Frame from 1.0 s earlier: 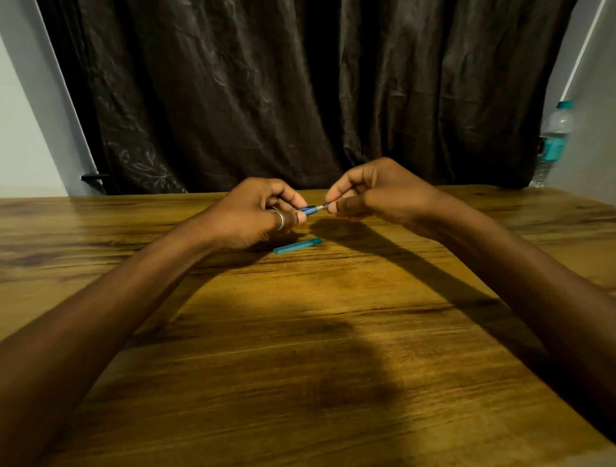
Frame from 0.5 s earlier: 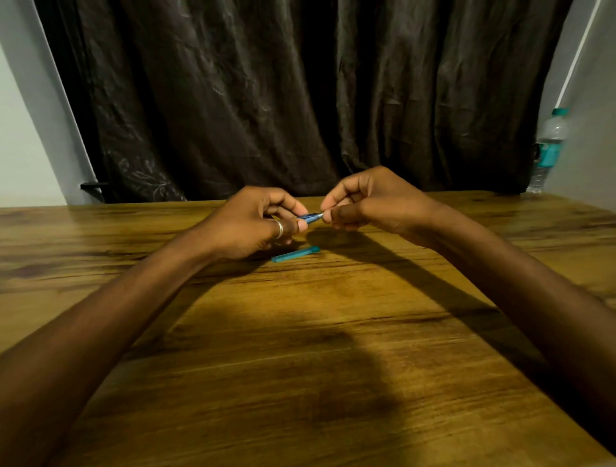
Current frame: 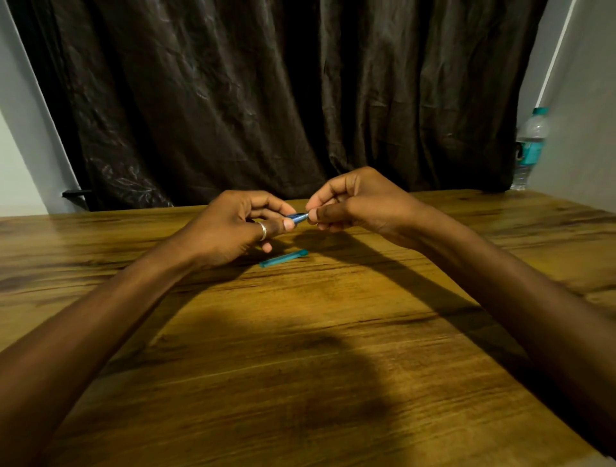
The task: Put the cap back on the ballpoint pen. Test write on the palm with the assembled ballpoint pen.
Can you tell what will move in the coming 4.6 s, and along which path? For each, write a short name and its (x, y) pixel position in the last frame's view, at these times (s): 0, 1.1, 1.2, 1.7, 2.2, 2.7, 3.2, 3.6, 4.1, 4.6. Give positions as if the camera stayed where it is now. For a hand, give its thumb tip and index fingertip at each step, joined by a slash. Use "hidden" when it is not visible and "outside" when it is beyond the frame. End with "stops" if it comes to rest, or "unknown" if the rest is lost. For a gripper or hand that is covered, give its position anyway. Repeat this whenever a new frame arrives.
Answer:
blue pen: (293, 221) (297, 214) (303, 221) (313, 211) (341, 214) (353, 209) stops
left hand: (290, 225)/(298, 216) (299, 226)/(304, 230) (307, 230)/(311, 235) (321, 220)/(329, 224) (316, 192)/(341, 246) (305, 183)/(347, 254) stops
right hand: (314, 219)/(309, 213) (321, 174)/(310, 187) (328, 175)/(306, 191) (340, 160)/(303, 184) (361, 152)/(346, 179) (368, 152)/(353, 174) stops

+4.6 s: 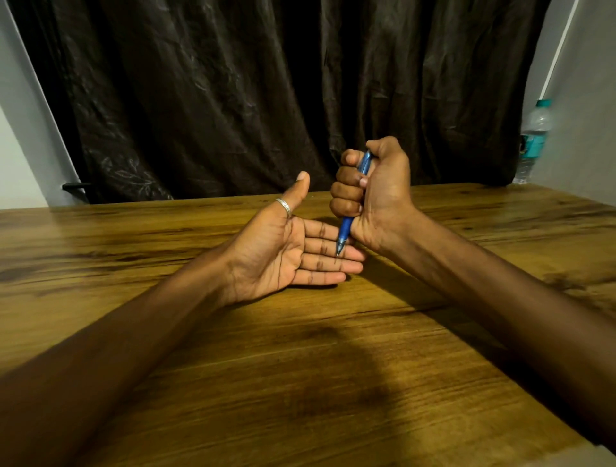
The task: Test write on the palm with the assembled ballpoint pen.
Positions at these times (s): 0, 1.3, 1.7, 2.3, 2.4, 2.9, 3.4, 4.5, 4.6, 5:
blue pen: (353, 202) (355, 202) (359, 196) (358, 197) (358, 197) (355, 198) (316, 196) (331, 258) (327, 261) (325, 261)
left hand: (309, 176)/(351, 245) (339, 216)/(357, 244) (327, 287)/(357, 236) (324, 264)/(341, 247) (324, 264)/(341, 248) (353, 256)/(360, 240) (313, 216)/(319, 223) (307, 254)/(301, 256) (310, 255)/(304, 255) (304, 251)/(305, 242)
right hand: (369, 146)/(353, 163) (369, 145)/(355, 160) (372, 141)/(360, 155) (372, 141)/(362, 155) (372, 141)/(362, 155) (369, 140)/(356, 156) (323, 161)/(310, 173) (311, 247)/(320, 244) (312, 249)/(320, 251) (308, 251)/(320, 252)

